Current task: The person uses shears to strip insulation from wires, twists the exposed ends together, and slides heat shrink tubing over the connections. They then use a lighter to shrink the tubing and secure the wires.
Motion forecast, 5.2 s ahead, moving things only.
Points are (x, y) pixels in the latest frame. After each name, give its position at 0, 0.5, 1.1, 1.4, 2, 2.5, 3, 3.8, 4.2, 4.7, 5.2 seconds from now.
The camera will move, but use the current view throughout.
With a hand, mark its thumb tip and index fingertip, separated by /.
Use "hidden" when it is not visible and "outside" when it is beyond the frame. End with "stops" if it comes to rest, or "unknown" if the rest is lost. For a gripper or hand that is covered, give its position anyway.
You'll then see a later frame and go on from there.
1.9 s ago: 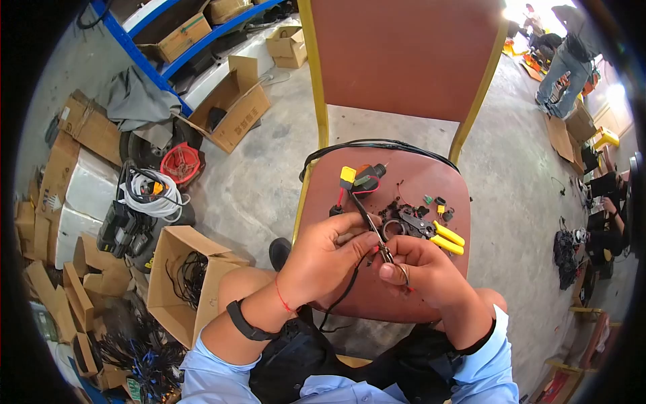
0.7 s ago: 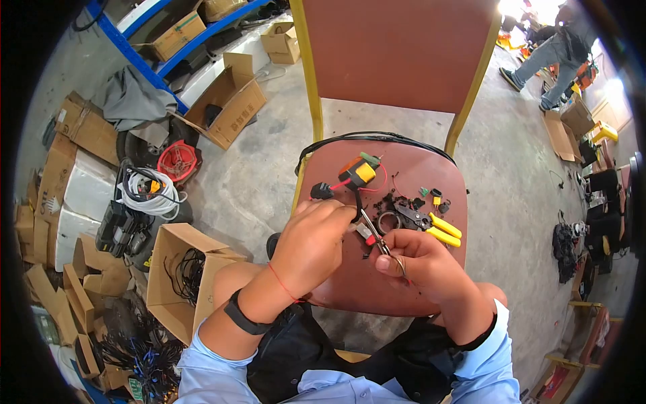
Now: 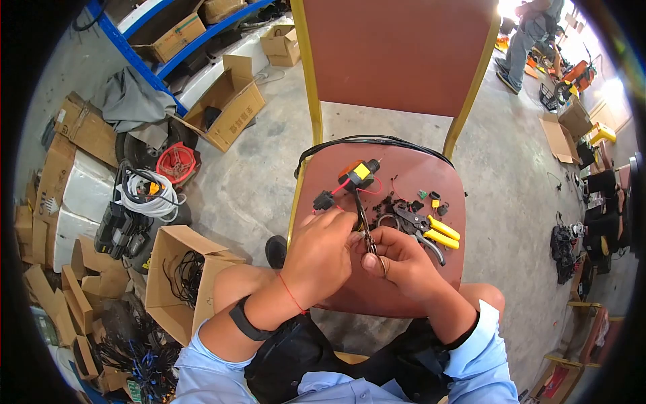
metal scissors: (369, 242) (377, 240) (376, 240) (370, 241) (380, 235) (376, 232) (370, 235) (379, 229) (376, 229) (381, 229) (382, 228)
left hand: (347, 238)/(353, 227) (342, 237)/(352, 227) (346, 239)/(353, 225) (344, 243)/(352, 229) (334, 236)/(347, 224) (349, 238)/(356, 227) stops
right hand: (363, 261)/(357, 247) (373, 253)/(376, 257) (372, 257)/(367, 251) (366, 258)/(358, 246) (379, 248)/(381, 253) (376, 241)/(365, 246) (367, 245)/(358, 245) (377, 239)/(369, 243) (374, 239)/(365, 243) (380, 237)/(378, 246) (381, 236)/(374, 245)

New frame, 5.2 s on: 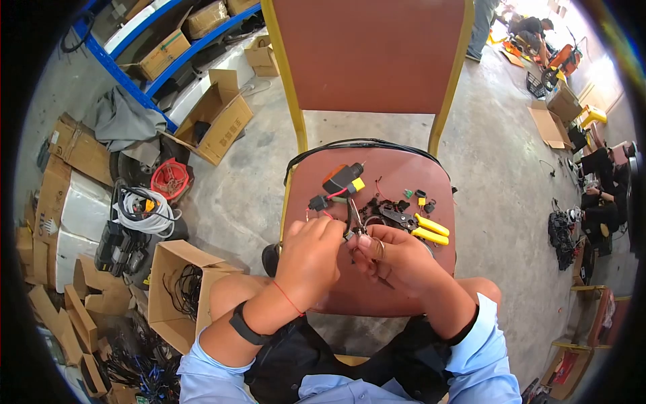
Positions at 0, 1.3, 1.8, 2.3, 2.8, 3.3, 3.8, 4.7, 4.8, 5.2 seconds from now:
metal scissors: (362, 229) (369, 229) (362, 230) (362, 230) (385, 220) (374, 208) (375, 208) (381, 209) stops
wire harness with yellow connector: (348, 208) (352, 207) (352, 210) (352, 212) (340, 208) (354, 214) (357, 215) stops
left hand: (332, 246)/(340, 236) (332, 247)/(343, 232) (340, 257)/(348, 245) (340, 254)/(345, 246) (328, 236)/(331, 228) (347, 235)/(345, 238) (345, 230)/(354, 245) (355, 241)/(353, 240) (357, 239)/(355, 237) (351, 233)/(358, 244)
right hand: (361, 238)/(356, 246) (369, 237)/(360, 245) (367, 237)/(355, 249) (365, 237)/(357, 247) (381, 231)/(380, 238) (363, 223)/(364, 209) (365, 224)/(369, 209) (372, 232)/(374, 212) stops

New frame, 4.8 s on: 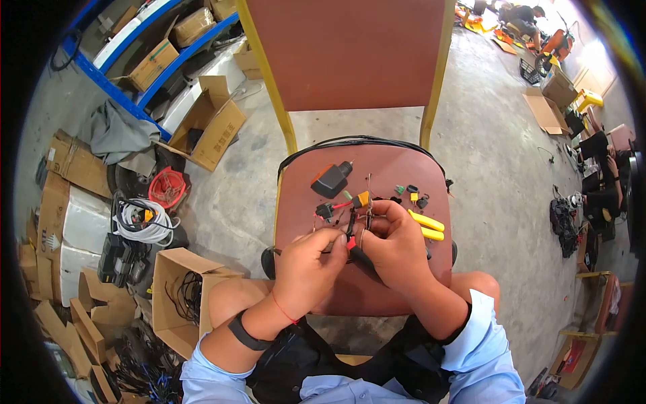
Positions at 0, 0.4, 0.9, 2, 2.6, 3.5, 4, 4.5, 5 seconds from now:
metal scissors: (368, 208) (370, 210) (384, 198) (378, 205) (375, 208) (370, 214) (368, 221) (363, 217) (355, 205)
wire harness with yellow connector: (351, 218) (347, 218) (357, 225) (348, 241) (336, 231) (290, 225) (329, 226) (340, 231) (345, 231)
left hand: (343, 240)/(342, 239) (337, 235)/(345, 245) (345, 250)/(348, 234) (346, 250)/(360, 247) (334, 238)/(347, 229) (287, 204)/(304, 195) (323, 241)/(333, 234) (328, 249)/(338, 242) (334, 254)/(343, 238)
right hand: (359, 232)/(362, 211) (358, 232)/(359, 212) (367, 206)/(371, 195) (360, 226)/(359, 208) (353, 228)/(357, 205) (357, 229)/(360, 211) (353, 232)/(358, 211) (346, 231)/(349, 215) (345, 227)/(341, 211)

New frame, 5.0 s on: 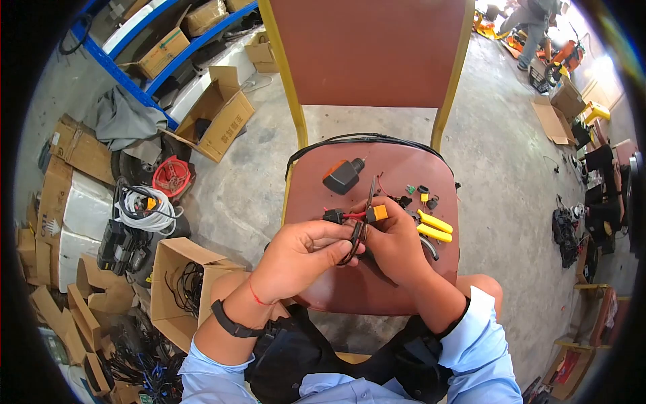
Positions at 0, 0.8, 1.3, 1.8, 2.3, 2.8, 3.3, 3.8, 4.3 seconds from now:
metal scissors: (369, 202) (381, 198) (381, 208) (387, 206) (391, 202) (367, 213) (368, 224) (374, 218) (380, 208)
wire harness with yellow connector: (359, 227) (354, 219) (351, 217) (333, 201) (344, 206) (351, 211) (349, 243) (356, 230) (353, 237)
left hand: (348, 250)/(357, 234) (346, 240)/(351, 218) (346, 233)/(347, 216) (300, 188)/(318, 180) (328, 246)/(340, 215) (337, 246)/(346, 217) (335, 241)/(339, 232) (363, 263)/(357, 241) (323, 243)/(328, 247)
right hand: (359, 224)/(355, 206) (366, 210)/(366, 194) (363, 221)/(368, 191) (366, 222)/(371, 202) (371, 212)/(378, 194) (370, 224)/(370, 207) (359, 247)/(361, 233) (364, 237)/(361, 224) (366, 220)/(364, 223)

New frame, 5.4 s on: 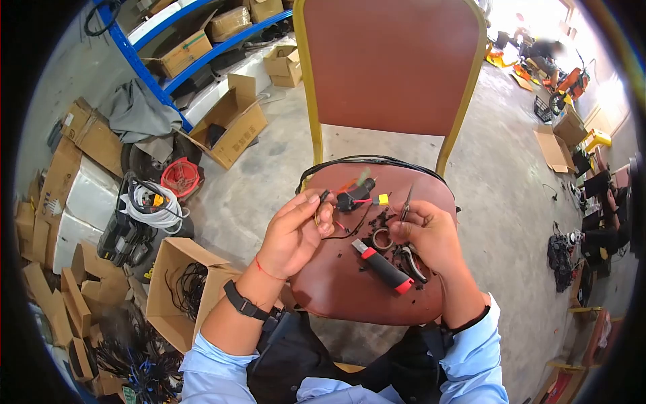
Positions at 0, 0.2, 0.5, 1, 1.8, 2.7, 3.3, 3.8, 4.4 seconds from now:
metal scissors: (404, 211) (412, 207) (395, 219) (425, 213) (395, 224) (390, 232) (386, 231) (391, 232) (391, 231)
wire harness with yellow connector: (346, 207) (346, 210) (349, 204) (342, 210) (371, 226) (363, 230) (371, 223) stops
left hand: (314, 198)/(328, 196) (322, 205)/(330, 202) (347, 224)/(344, 208) (347, 226)/(339, 214) (370, 250)/(361, 239) (359, 243)/(369, 243) (358, 240)/(361, 234) (361, 244)/(363, 243) (356, 238)/(359, 236)
right hand: (396, 223)/(393, 207) (404, 223)/(403, 205) (383, 236)/(384, 217) (403, 228)/(412, 207) (378, 241)/(382, 220) (376, 243)/(377, 221) (359, 254)/(372, 224) (366, 252)/(377, 226) (366, 248)/(373, 228)

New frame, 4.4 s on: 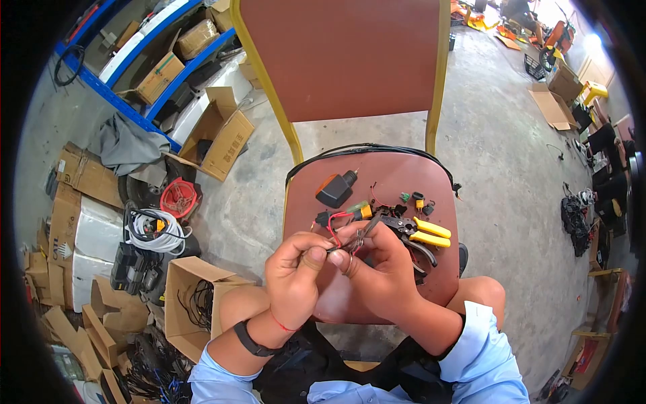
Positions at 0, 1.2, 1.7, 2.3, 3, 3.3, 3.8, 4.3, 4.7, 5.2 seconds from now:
metal scissors: (361, 235) (351, 250) (363, 239) (369, 237) (374, 233) (375, 232) (377, 230) (376, 233) (366, 238) (368, 233)
wire harness with yellow connector: (334, 232) (338, 239) (337, 231) (339, 230) (345, 234) (345, 236) (347, 234) (343, 233) (337, 237) (338, 236)
left hand: (321, 248)/(326, 245) (326, 259)/(326, 248) (334, 253)/(330, 248) (339, 251)/(335, 248) (343, 252)/(342, 247) (342, 253)/(340, 244) (340, 247)/(321, 231) (334, 249)/(315, 241) (326, 257)/(306, 251) (327, 251)/(311, 247)
right hand: (334, 258)/(340, 234) (348, 258)/(346, 243) (342, 253)/(351, 235) (350, 252)/(352, 235) (358, 249)/(360, 233) (357, 248)/(361, 231) (359, 244)/(362, 229) (359, 251)/(359, 233) (349, 261)/(350, 240) (350, 253)/(351, 233)

